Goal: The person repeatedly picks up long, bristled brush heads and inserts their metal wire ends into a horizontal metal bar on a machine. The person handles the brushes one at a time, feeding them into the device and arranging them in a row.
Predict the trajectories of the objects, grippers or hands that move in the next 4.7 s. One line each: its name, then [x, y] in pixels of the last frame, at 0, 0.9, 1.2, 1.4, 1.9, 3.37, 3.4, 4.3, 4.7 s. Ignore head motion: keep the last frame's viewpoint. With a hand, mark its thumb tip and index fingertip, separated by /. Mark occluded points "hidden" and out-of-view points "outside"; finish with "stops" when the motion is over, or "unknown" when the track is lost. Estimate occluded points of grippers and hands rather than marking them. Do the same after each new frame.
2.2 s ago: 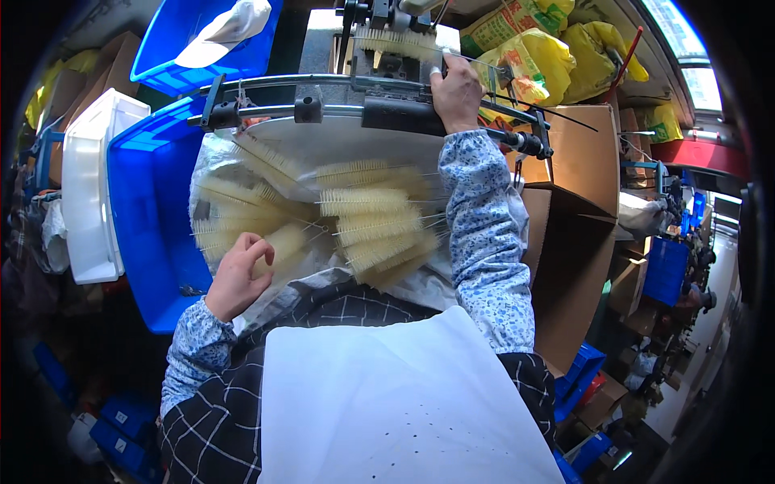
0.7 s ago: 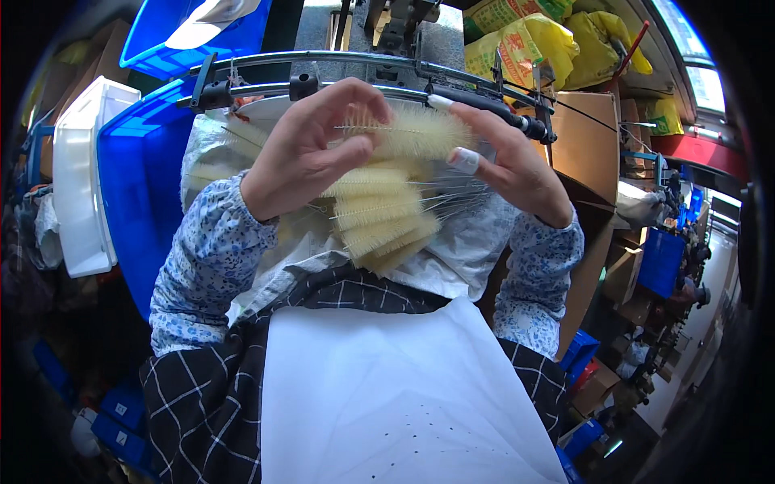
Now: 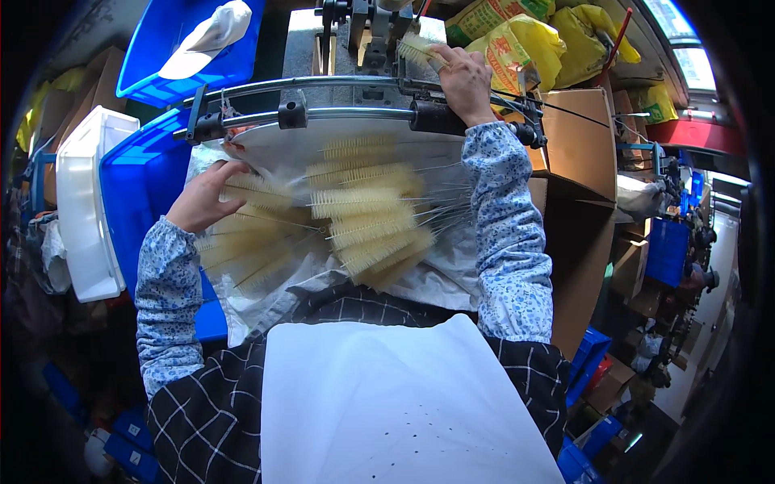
cream bottle brush: [423, 52] [434, 48] [416, 43] [396, 39] [363, 37] [386, 145] stops
cream bottle brush: [257, 191] [176, 190] [139, 198] [138, 204] [160, 188] [426, 54] [424, 54] [438, 50] [425, 47]
cream bottle brush: hidden hidden hidden hidden hidden [229, 208] [231, 208] [191, 194] [152, 186]
sliding carriage with black grip: [447, 117] [446, 118] [430, 114] [406, 109] [371, 110] [448, 117] [448, 117] [449, 119] [437, 116]
left hand: [237, 202]/[242, 170] [132, 193]/[127, 162] [83, 211]/[73, 173] [81, 216]/[71, 176] [98, 204]/[91, 158] [214, 215]/[206, 182] [215, 216]/[207, 186] [155, 199]/[153, 174] [106, 206]/[97, 176]
right hand: [444, 67]/[432, 49] [469, 75]/[480, 56] [455, 69]/[463, 53] [436, 63]/[444, 47] [408, 60]/[417, 44] [438, 65]/[438, 52] [439, 65]/[435, 51] [462, 69]/[473, 45] [461, 72]/[468, 55]

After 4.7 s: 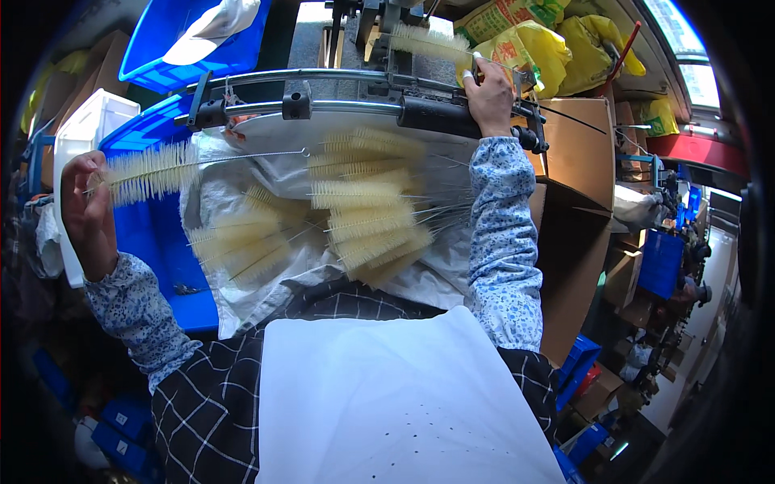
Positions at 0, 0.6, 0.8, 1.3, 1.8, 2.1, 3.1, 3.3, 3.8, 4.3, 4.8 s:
cream bottle brush: [431, 46] [362, 31] [353, 30] [444, 47] [462, 84] [447, 95] [373, 153] stops
cream bottle brush: [148, 173] [147, 182] [155, 175] [152, 175] [302, 147] [382, 136] [429, 52] [427, 46] [443, 48] [415, 40] [353, 30]
cream bottle brush: hidden hidden hidden hidden hidden hidden [233, 209] [213, 199] [178, 193] [150, 193] [152, 184]
sliding carriage with black grip: [440, 116] [367, 104] [357, 103] [454, 117] [459, 119] [459, 119] [453, 118] [451, 118] [451, 119] [425, 113] [357, 101]
left hand: [100, 192]/[93, 161] [92, 209]/[81, 167] [95, 202]/[85, 159] [97, 198]/[86, 160] [229, 134]/[233, 96] [352, 137]/[349, 95] [212, 220]/[219, 186] [188, 205]/[191, 169] [139, 214]/[127, 173] [101, 220]/[89, 176] [95, 216]/[78, 167]
right hand: [467, 73]/[475, 56] [409, 57]/[418, 38] [402, 56]/[410, 37] [484, 71]/[487, 58] [527, 117]/[522, 101] [384, 165]/[382, 133] [448, 68]/[440, 55] [448, 58]/[436, 45] [473, 77]/[493, 55] [455, 68]/[464, 52] [399, 53]/[412, 36]

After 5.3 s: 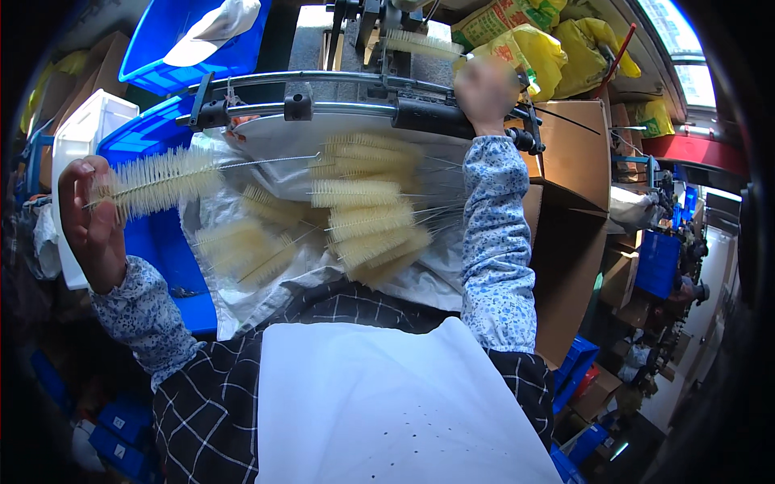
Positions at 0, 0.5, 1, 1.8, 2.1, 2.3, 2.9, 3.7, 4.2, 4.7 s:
cream bottle brush: [424, 46] [454, 53] [385, 158] stops
cream bottle brush: [161, 183] [257, 140] [391, 131] [432, 58] [431, 53] [423, 48] [444, 54] [370, 35] [409, 43] [463, 58]
cream bottle brush: [230, 240] [230, 240] [234, 234] [240, 227] [207, 217] [205, 209] [185, 198] [139, 200] [150, 200] [241, 174]
sliding carriage with black grip: [432, 117] [466, 124] [466, 124] [456, 123] [455, 123] [450, 123] [455, 125] [379, 106] [419, 116] [459, 125]
left hand: [103, 211]/[89, 164] [166, 141]/[174, 89] [352, 126]/[351, 84] [216, 232]/[213, 214] [181, 225]/[177, 195] [167, 219]/[161, 187] [141, 215]/[135, 176] [81, 226]/[77, 180] [90, 222]/[84, 177] [169, 176]/[170, 122]
right hand: [461, 74]/[469, 59] [508, 73]/[508, 66] [417, 154]/[406, 127] [449, 70]/[447, 59] [455, 67]/[442, 52] [449, 61]/[435, 47] [478, 84]/[491, 67] [417, 61]/[425, 47] [449, 71]/[457, 55] [517, 82]/[516, 76]

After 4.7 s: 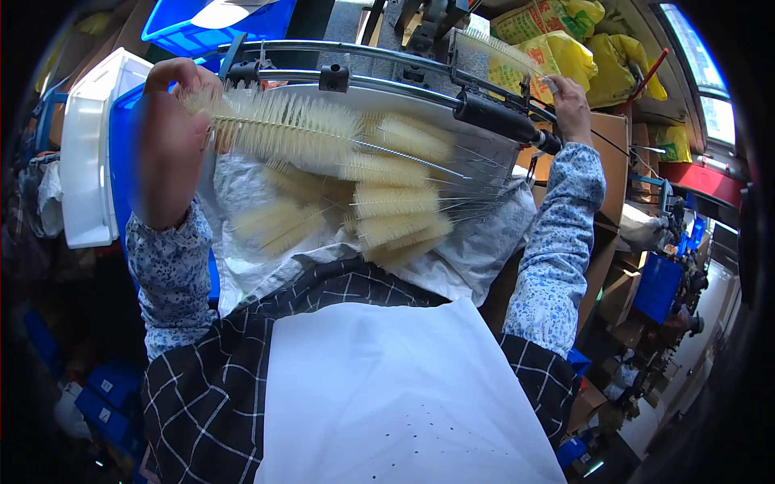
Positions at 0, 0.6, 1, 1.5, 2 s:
cream bottle brush: [499, 53] [457, 104] [418, 155] stops
cream bottle brush: [286, 126] [392, 131] [476, 51] [471, 44] [490, 49]
cream bottle brush: [263, 221] [263, 221] [263, 221] [261, 184] [198, 172]
left hand: [196, 124]/[204, 67] [370, 149]/[367, 102] [262, 235]/[257, 192] [236, 192]/[231, 172] [156, 187]/[153, 157]
right hand: [552, 85]/[551, 79] [419, 141]/[409, 116] [499, 71]/[492, 52] [496, 64]/[484, 45] [513, 75]/[529, 57]

